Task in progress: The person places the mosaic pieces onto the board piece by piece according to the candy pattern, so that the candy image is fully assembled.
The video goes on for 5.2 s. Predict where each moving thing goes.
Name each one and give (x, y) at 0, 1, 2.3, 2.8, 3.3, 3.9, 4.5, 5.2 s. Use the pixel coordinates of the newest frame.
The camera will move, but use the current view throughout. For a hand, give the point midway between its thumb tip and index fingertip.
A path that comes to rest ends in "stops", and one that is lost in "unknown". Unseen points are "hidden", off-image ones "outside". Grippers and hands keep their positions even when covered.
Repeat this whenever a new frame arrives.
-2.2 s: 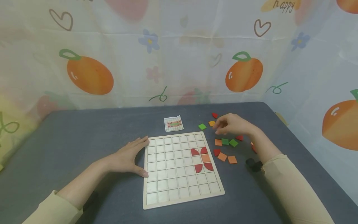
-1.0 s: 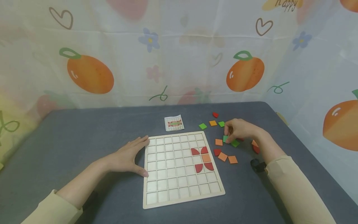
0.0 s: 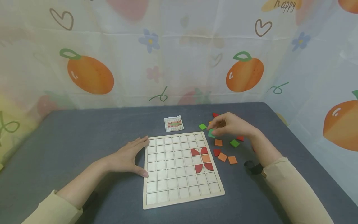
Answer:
dark green square tile: (211, 134) (197, 158) stops
light green square tile: (221, 124) (221, 124) (221, 124) (221, 124) (221, 124) (223, 128) (218, 125) (193, 138)
right hand: (207, 132) (193, 154) (198, 137) (216, 124) (218, 123) (219, 128) (214, 124) (190, 137)

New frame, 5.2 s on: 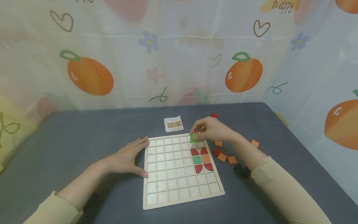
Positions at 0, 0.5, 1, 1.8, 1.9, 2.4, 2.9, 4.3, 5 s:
light green square tile: (193, 138) (187, 155) (188, 160) stops
light green square tile: (234, 143) (234, 143) (234, 143) (234, 143) (234, 143) (234, 143) (234, 143) (231, 141) (198, 136)
right hand: (189, 137) (183, 151) (184, 158) (183, 159) (183, 157) (195, 137) (220, 131) (227, 142) (192, 136)

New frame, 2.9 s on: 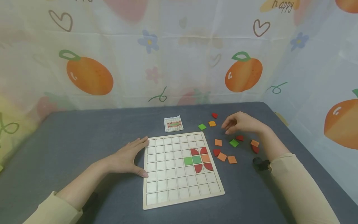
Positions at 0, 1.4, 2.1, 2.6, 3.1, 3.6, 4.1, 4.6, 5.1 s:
light green square tile: (234, 143) (230, 141) (198, 136) (179, 143) (178, 160) (179, 162) stops
right hand: (220, 131) (227, 141) (192, 136) (174, 141) (174, 156) (175, 159) (173, 157) (184, 129) (196, 119)

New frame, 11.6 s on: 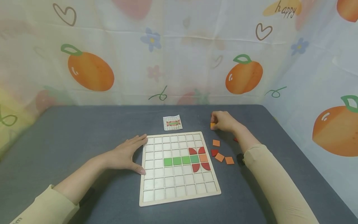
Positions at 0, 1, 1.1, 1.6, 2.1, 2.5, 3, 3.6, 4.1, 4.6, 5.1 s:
yellow-orange square tile: (213, 126) (203, 126) (200, 128) (187, 155) (187, 168) stops
right hand: (208, 126) (198, 123) (195, 126) (183, 153) (183, 165) (183, 166) (183, 166) (185, 160) (204, 147) (211, 141) (212, 144)

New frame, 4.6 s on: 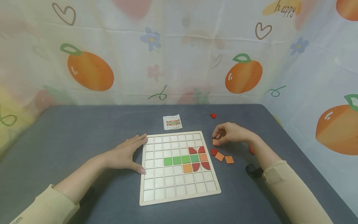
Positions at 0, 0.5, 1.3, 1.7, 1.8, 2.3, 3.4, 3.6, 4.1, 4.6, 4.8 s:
orange square tile: (215, 142) (216, 142) (215, 141) (209, 139) (204, 141) (185, 150) (178, 170) stops
right hand: (211, 140) (212, 143) (209, 140) (203, 139) (199, 140) (181, 148) (175, 167) (174, 167) (175, 167) (173, 166) (174, 159)

